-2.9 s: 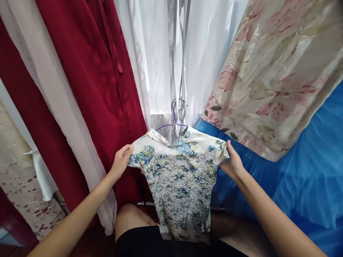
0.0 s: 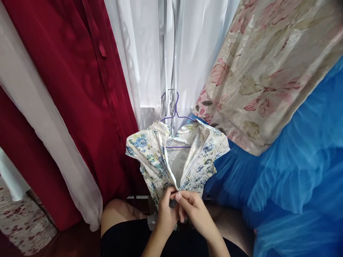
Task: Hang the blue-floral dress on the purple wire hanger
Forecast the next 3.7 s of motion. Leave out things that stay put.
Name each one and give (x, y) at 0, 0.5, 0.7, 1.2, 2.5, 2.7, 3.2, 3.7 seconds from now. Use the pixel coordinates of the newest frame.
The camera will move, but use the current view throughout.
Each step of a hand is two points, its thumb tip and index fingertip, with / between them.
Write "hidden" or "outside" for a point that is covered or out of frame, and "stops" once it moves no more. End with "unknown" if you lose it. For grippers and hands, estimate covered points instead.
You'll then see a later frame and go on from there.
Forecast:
blue-floral dress: (174, 173) (174, 172) (175, 173) (173, 174) (216, 205) (190, 216) (192, 227) (169, 174)
left hand: (180, 197)/(180, 193) (179, 198)/(179, 203) (175, 182)/(176, 177) (173, 131)/(174, 134) (192, 176)/(194, 179) (193, 182)/(196, 179) (160, 211)/(153, 211) (133, 154)/(132, 149)
right hand: (177, 193)/(171, 201) (178, 124)/(174, 129) (178, 125)/(171, 130) (173, 137)/(175, 149) unknown

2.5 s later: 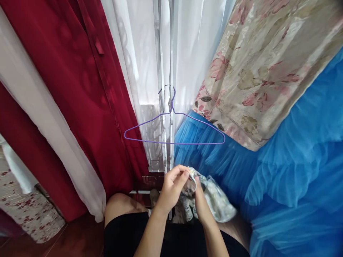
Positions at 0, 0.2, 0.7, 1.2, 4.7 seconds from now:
blue-floral dress: (208, 198) (184, 208) (185, 218) (165, 169) hidden
left hand: (186, 171)/(189, 173) (187, 177)/(191, 174) (157, 204)/(150, 204) (131, 150)/(130, 145) unknown

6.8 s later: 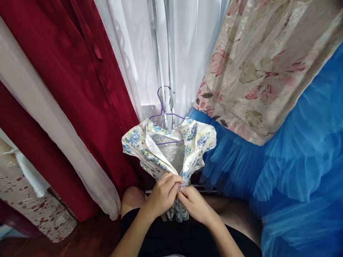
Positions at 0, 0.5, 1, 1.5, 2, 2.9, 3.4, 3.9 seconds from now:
blue-floral dress: (169, 161) (170, 168) (169, 170) (169, 169) (167, 170) (165, 168) (162, 158) (176, 163)
left hand: (176, 181)/(180, 183) (164, 117)/(167, 116) (167, 131)/(176, 125) (165, 135)/(169, 120) (163, 136)/(178, 123) (159, 128)/(165, 123) (118, 115)/(109, 116) unknown
right hand: (175, 191)/(185, 202) (181, 202)/(194, 210) (170, 130)/(168, 142) (169, 133)/(168, 142) (167, 137)/(171, 145) (162, 137)/(171, 148) (165, 163)/(173, 174) (191, 177)/(197, 191)

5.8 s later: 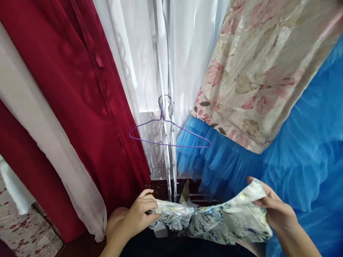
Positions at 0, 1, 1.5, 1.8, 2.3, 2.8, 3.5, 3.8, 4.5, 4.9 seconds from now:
blue-floral dress: (209, 220) (166, 188) (166, 164) (169, 172) (172, 170) (139, 219) (133, 208) (170, 172) (169, 175) (170, 178)
purple wire hanger: (166, 128) (166, 128) (166, 128) (166, 128) (166, 128) (117, 164) (150, 160) (187, 118) (173, 126) (173, 126)
left hand: (159, 209)/(157, 213) (131, 173)/(126, 174) (127, 128)/(129, 123) (138, 124)/(136, 130) (142, 129)/(140, 127) (131, 132)/(139, 150) unknown
right hand: (252, 198)/(247, 185) (188, 134)/(183, 131) (190, 132)/(188, 133) unknown

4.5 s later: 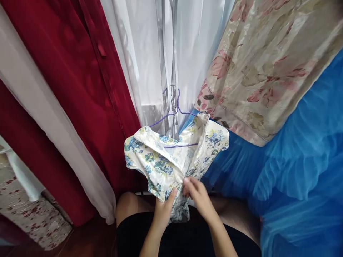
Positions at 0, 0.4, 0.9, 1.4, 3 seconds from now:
blue-floral dress: (173, 168) (173, 170) (179, 165) (175, 167) (187, 173)
left hand: (174, 189)/(169, 178) (159, 185)/(142, 180) (187, 188)/(186, 187) (186, 192)/(186, 192) unknown
right hand: (188, 178)/(189, 188) (184, 181)/(185, 195) (183, 185)/(179, 195) (184, 124)/(184, 134) (203, 174)/(200, 177)

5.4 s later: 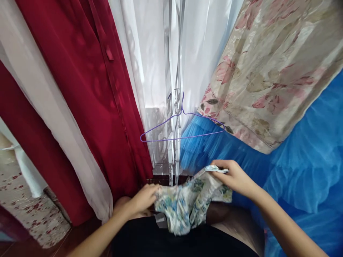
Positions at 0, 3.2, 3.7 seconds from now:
right hand: (209, 173)/(213, 178) (277, 252)/(201, 209) outside/(173, 252)

